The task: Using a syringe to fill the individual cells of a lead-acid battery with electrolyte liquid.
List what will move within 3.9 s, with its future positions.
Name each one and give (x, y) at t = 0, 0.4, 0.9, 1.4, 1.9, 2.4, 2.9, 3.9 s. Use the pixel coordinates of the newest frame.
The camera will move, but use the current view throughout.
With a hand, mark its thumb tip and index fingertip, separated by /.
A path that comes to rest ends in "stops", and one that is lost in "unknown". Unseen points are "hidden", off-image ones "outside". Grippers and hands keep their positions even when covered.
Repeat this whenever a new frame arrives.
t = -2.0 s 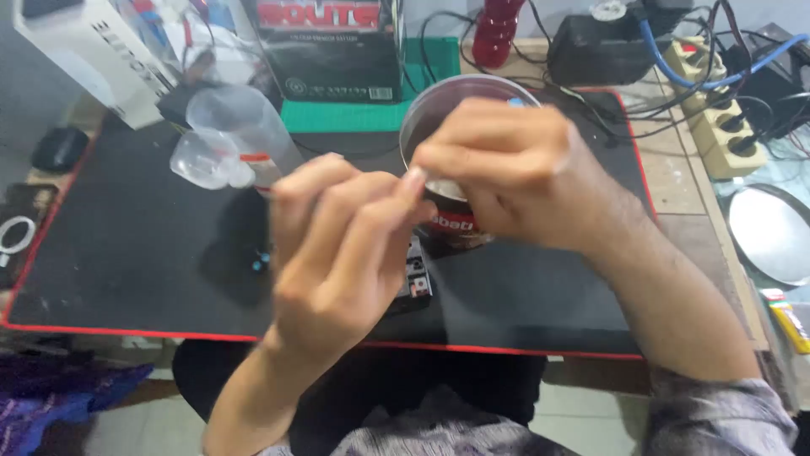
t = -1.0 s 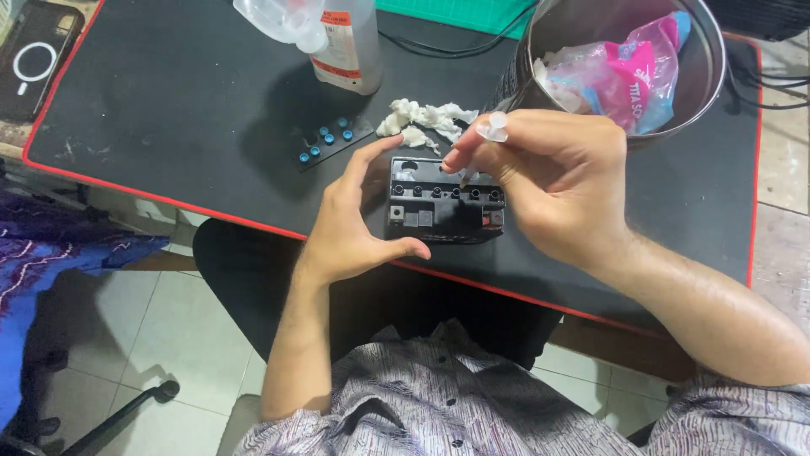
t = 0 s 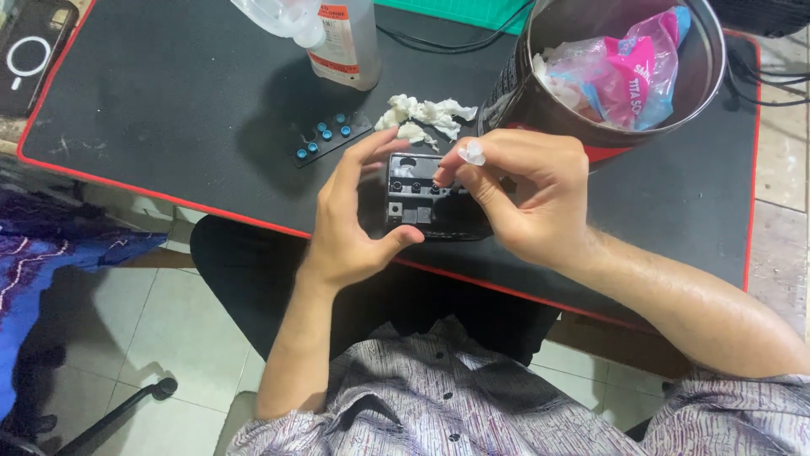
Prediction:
small clear plastic syringe with white plunger: (467, 162) (474, 158) (483, 152) (485, 160) (494, 162) (504, 148) (487, 159) (485, 152)
left hand: (420, 237)/(394, 133) (451, 164)/(493, 145) (471, 131)/(487, 151) (455, 120)/(498, 151) (502, 114)/(526, 137) (439, 122)/(539, 107) (449, 103)/(553, 93) (500, 118)/(529, 65)
right hand: (454, 161)/(445, 174) (470, 162)/(477, 184) (470, 172)/(465, 153) (459, 172)/(464, 165) (470, 171)/(471, 166) (468, 162)/(471, 166) (488, 157)/(487, 156) (487, 152)/(492, 165)

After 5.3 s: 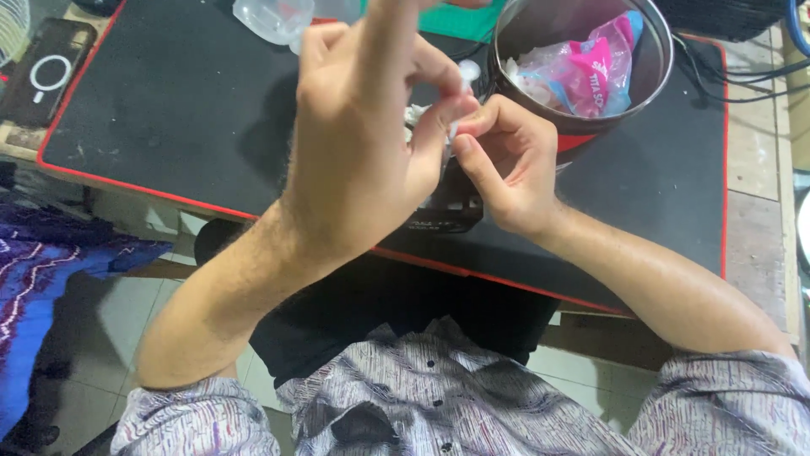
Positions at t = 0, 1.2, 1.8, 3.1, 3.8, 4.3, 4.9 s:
small clear plastic syringe with white plunger: (452, 130) (452, 133) (459, 132) (454, 131) (500, 88) outside outside
left hand: (456, 84)/outside (454, 87)/(474, 45) (461, 77)/(469, 16) (409, 227)/(355, 114) (414, 230)/(398, 168) (418, 233)/(394, 177) (420, 229)/(410, 164)
right hand: (460, 134)/(463, 145) (459, 137)/(466, 151) (463, 138)/(467, 150) (458, 136)/(467, 137) (495, 103)/(473, 118) unknown

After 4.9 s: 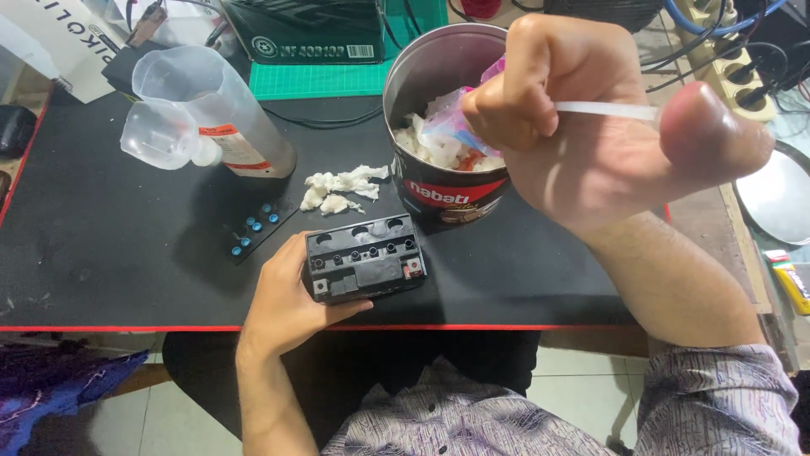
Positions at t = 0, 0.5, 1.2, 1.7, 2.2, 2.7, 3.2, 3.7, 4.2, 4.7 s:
small clear plastic syringe with white plunger: (563, 108) (561, 100) (547, 101) (503, 70) (538, 75) (539, 60) (541, 112) (542, 108) (524, 109) (541, 109)
right hand: (677, 95)/(552, 122) (609, 86)/(552, 97) (545, 85)/(547, 78) (525, 49)/(483, 48) (571, 31)/(517, 69) (587, 41)/(504, 75) (547, 114)/(543, 89) (554, 113)/(553, 76) (531, 110)/(526, 80) (584, 79)/(521, 86)

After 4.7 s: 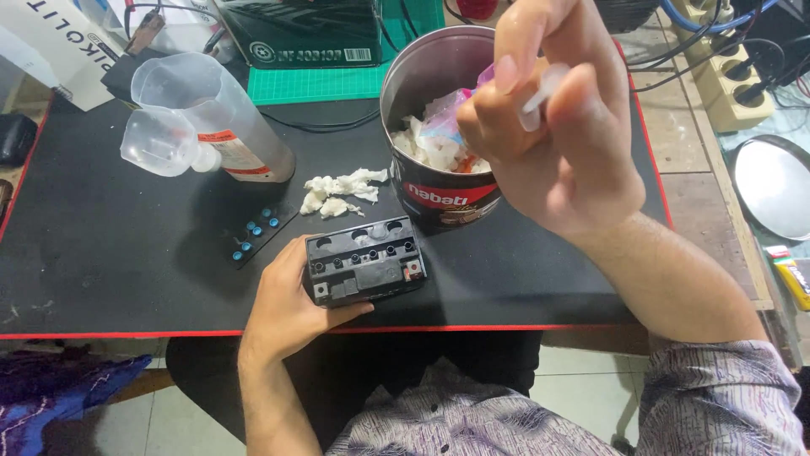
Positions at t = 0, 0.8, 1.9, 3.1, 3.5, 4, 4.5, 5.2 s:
small clear plastic syringe with white plunger: (532, 111) (535, 107) hidden (375, 243) (363, 246) (349, 244) (339, 251) (338, 247)
left hand: (372, 304)/(346, 242) (371, 305)/(346, 243) (371, 305)/(345, 243) (370, 311)/(328, 245) (369, 311)/(327, 245) (368, 310)/(328, 246) (331, 329)/(280, 233) (361, 345)/(346, 246)
right hand: (571, 82)/(512, 89) (541, 78)/(530, 70) (612, 26)/(518, 60) (373, 221)/(372, 223) (358, 226)/(359, 232) (344, 225)/(346, 234) (340, 226)/(338, 226) (315, 250)/(335, 234)

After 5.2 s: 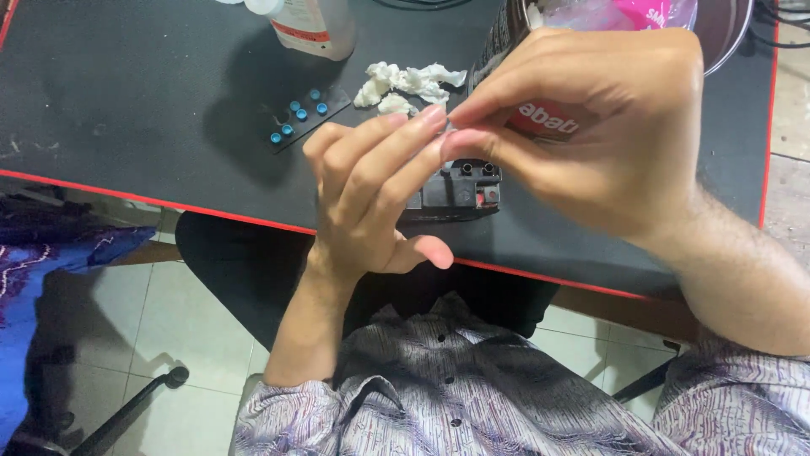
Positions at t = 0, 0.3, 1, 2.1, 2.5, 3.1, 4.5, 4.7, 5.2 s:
small clear plastic syringe with white plunger: (448, 142) (451, 137) (470, 132) (475, 121) (474, 120) (472, 113) (472, 122) stops
left hand: (448, 267)/(445, 146) (477, 247)/(464, 149) (494, 198)/(479, 141) (493, 194)/(480, 138) (490, 189)/(479, 137) (491, 187)/(471, 139) (493, 210)/(454, 163) (494, 208)/(453, 160) (495, 215)/(478, 147)
right hand: (425, 138)/(453, 123) (437, 117)/(456, 119) (500, 68)/(504, 92) (524, 46)/(540, 67) (505, 49)/(548, 62) (475, 54)/(493, 59) (458, 66)/(476, 78) (461, 69)/(482, 75) (466, 69)/(486, 79)

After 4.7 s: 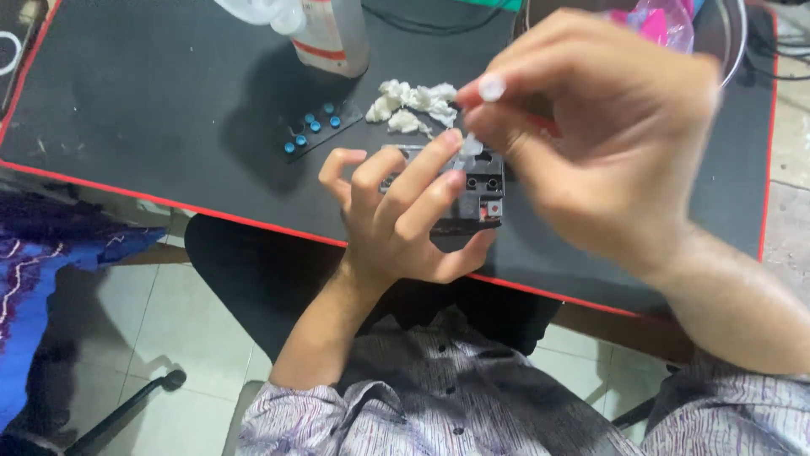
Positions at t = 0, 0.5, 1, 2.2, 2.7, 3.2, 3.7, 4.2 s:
small clear plastic syringe with white plunger: (472, 142) (474, 144) (474, 137) (471, 145) (470, 143) (693, 64) hidden outside
left hand: (492, 224)/(454, 177) (492, 230)/(478, 165) (494, 228)/(478, 160) (485, 246)/(445, 182) (487, 237)/(444, 182) (411, 297)/(340, 195) unknown
right hand: (463, 93)/(482, 100) (467, 94)/(485, 104) (475, 89)/(502, 89) (478, 163)/(480, 135) (468, 132)/(469, 137) (731, 72)/(659, 66) unknown

